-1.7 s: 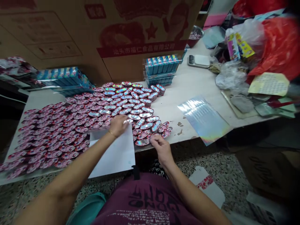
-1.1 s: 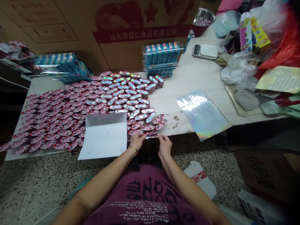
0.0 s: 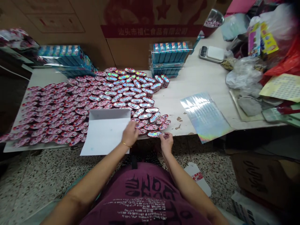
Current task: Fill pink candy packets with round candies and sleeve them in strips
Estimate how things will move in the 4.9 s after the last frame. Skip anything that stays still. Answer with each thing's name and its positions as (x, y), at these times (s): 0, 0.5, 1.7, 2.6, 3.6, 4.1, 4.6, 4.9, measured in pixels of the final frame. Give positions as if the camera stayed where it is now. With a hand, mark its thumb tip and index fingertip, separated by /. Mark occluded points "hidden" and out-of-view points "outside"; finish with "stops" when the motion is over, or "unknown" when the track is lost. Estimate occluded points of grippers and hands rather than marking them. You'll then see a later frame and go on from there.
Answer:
holographic sticker sheet with white backing: (107, 131) (109, 136) (113, 135) (116, 135) (116, 135) (115, 137) (114, 138) (111, 137)
oval holographic sticker: hidden hidden (134, 123) (162, 119) stops
left hand: (136, 128)/(137, 124) (91, 115)/(95, 114) (123, 113)/(124, 113) (159, 122)/(156, 119) (154, 121)/(156, 117) (124, 124)/(124, 115) (124, 123)/(124, 116) (123, 118)/(125, 116)
right hand: (160, 134)/(164, 133) (141, 124)/(140, 120) (136, 122)/(135, 123) (167, 114)/(168, 116) (166, 113)/(167, 113) (136, 118)/(134, 114) (134, 120)/(133, 118) (135, 121)/(133, 118)

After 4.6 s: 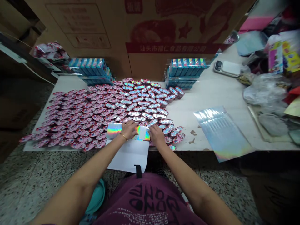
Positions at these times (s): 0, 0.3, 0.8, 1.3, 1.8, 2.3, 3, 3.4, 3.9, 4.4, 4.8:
holographic sticker sheet with white backing: (128, 148) (125, 147) (124, 144) (126, 144) (126, 144) (126, 144) (116, 144) (109, 141) (107, 139) stops
oval holographic sticker: hidden (146, 131) (162, 136) (178, 138) stops
oval holographic sticker: hidden hidden hidden hidden hidden hidden hidden hidden (125, 129) (153, 141) (166, 139)
left hand: (138, 133)/(139, 126) (138, 128)/(140, 126) (149, 126)/(150, 123) (176, 140)/(173, 137) (177, 139)/(173, 136) (143, 124)/(141, 119) (120, 128)/(120, 124) (117, 123)/(115, 123) (114, 118)/(114, 117) (150, 139)/(148, 142) (162, 138)/(159, 142)
right hand: (149, 131)/(148, 128) (150, 132)/(147, 129) (166, 136)/(166, 137) (186, 136)/(186, 138) (186, 134)/(185, 135) (184, 133)/(185, 133) (130, 126)/(131, 124) (126, 129)/(125, 126) (128, 129)/(127, 131) (159, 141)/(159, 142) (171, 139)/(171, 140)

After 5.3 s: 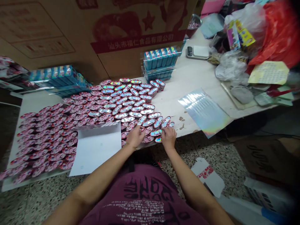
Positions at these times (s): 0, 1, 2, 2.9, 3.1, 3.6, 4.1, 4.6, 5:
holographic sticker sheet with white backing: (97, 148) (97, 149) (100, 151) (96, 150) (96, 150) (96, 150) (96, 150) (95, 149) (105, 151)
oval holographic sticker: hidden hidden hidden (124, 135) (136, 137) (147, 131) stops
left hand: (142, 130)/(141, 129) (99, 134)/(97, 129) (99, 134)/(95, 125) (118, 138)/(120, 135) (131, 137)/(130, 134) (142, 133)/(140, 131) (142, 133)/(141, 130) unknown
right hand: (162, 131)/(160, 128) (103, 128)/(103, 126) (104, 130)/(103, 127) (125, 134)/(127, 136) (139, 133)/(140, 134) (151, 127)/(151, 129) (152, 126)/(152, 126) (111, 121)/(111, 121) (100, 132)/(102, 128)

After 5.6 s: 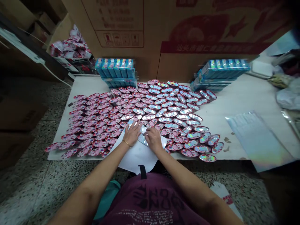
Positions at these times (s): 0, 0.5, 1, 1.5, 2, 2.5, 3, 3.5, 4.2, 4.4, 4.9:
holographic sticker sheet with white backing: (138, 149) (134, 143) (134, 143) (134, 143) (134, 143) (139, 146) (134, 144) (135, 144) (134, 144) (135, 141) (135, 141)
oval holographic sticker: (144, 135) (169, 138) (182, 138) stops
oval holographic sticker: hidden hidden hidden hidden hidden hidden hidden hidden (166, 138) (182, 148) (189, 149)
left hand: (140, 132)/(142, 123) (168, 140)/(166, 135) (179, 139)/(176, 135) (177, 138)/(176, 134) (178, 145)/(180, 139) (148, 128)/(148, 121) (144, 136)/(141, 127) (144, 136)/(140, 127) (156, 141)/(152, 131) (176, 148)/(173, 148) (181, 148)/(179, 146)
right hand: (146, 134)/(145, 134) (179, 138)/(178, 138) (194, 139)/(192, 140) (191, 139)/(188, 139) (191, 144)/(187, 138) (173, 126)/(169, 123) (146, 124)/(145, 122) (147, 126)/(146, 121) (172, 135)/(171, 135) (186, 145)/(184, 144) (198, 149)/(196, 148)

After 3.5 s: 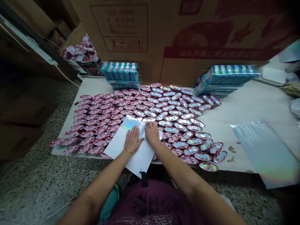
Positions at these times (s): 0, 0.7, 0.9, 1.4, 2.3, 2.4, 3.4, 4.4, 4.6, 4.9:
holographic sticker sheet with white backing: (134, 146) (133, 145) (133, 142) (133, 142) (133, 142) (133, 142) (135, 146) (132, 150) (126, 148) (127, 146)
oval holographic sticker: hidden (162, 140) (176, 152) (183, 153) (175, 152) (175, 152) hidden (174, 151) stops
oval holographic sticker: hidden hidden hidden hidden hidden hidden hidden (130, 131) (140, 136) (175, 154)
left hand: (143, 138)/(139, 128) (154, 144)/(151, 134) (173, 153)/(171, 152) (179, 153)/(177, 151) (170, 151)/(169, 152) (170, 151)/(169, 152) (130, 122)/(123, 111) (122, 123)/(121, 123) (125, 122)/(125, 119) (172, 155)/(171, 149)
right hand: (146, 128)/(146, 123) (170, 139)/(169, 138) (183, 151)/(182, 149) (196, 155)/(195, 154) (184, 152)/(181, 151) (183, 152)/(181, 151) (152, 135)/(156, 125) (132, 131)/(130, 131) (144, 139)/(142, 139) (185, 156)/(182, 155)

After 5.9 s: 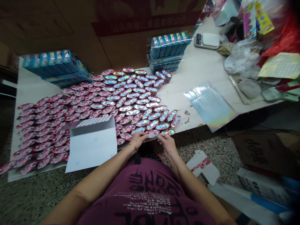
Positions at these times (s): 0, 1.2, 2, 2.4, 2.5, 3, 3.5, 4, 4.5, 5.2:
holographic sticker sheet with white backing: (92, 143) (95, 145) (102, 146) (99, 146) (94, 146) stops
oval holographic sticker: hidden hidden hidden (76, 130) (83, 129) (131, 121) (138, 123) (139, 124) stops
left hand: (149, 135)/(148, 137) (79, 126)/(65, 119) (84, 133)/(73, 128) (89, 137)/(78, 128) (88, 135)/(83, 128) (126, 125)/(127, 127) (133, 123)/(134, 124) (133, 122)/(133, 125) (132, 121)/(132, 124) (94, 124)/(95, 117)
right hand: (158, 136)/(158, 135) (108, 116)/(106, 116) (83, 126)/(85, 128) (84, 125)/(85, 126) (91, 124)/(93, 126) (135, 118)/(137, 120) (139, 116)/(141, 117) (140, 114)/(140, 115) (140, 114)/(141, 116) (138, 113)/(134, 113)

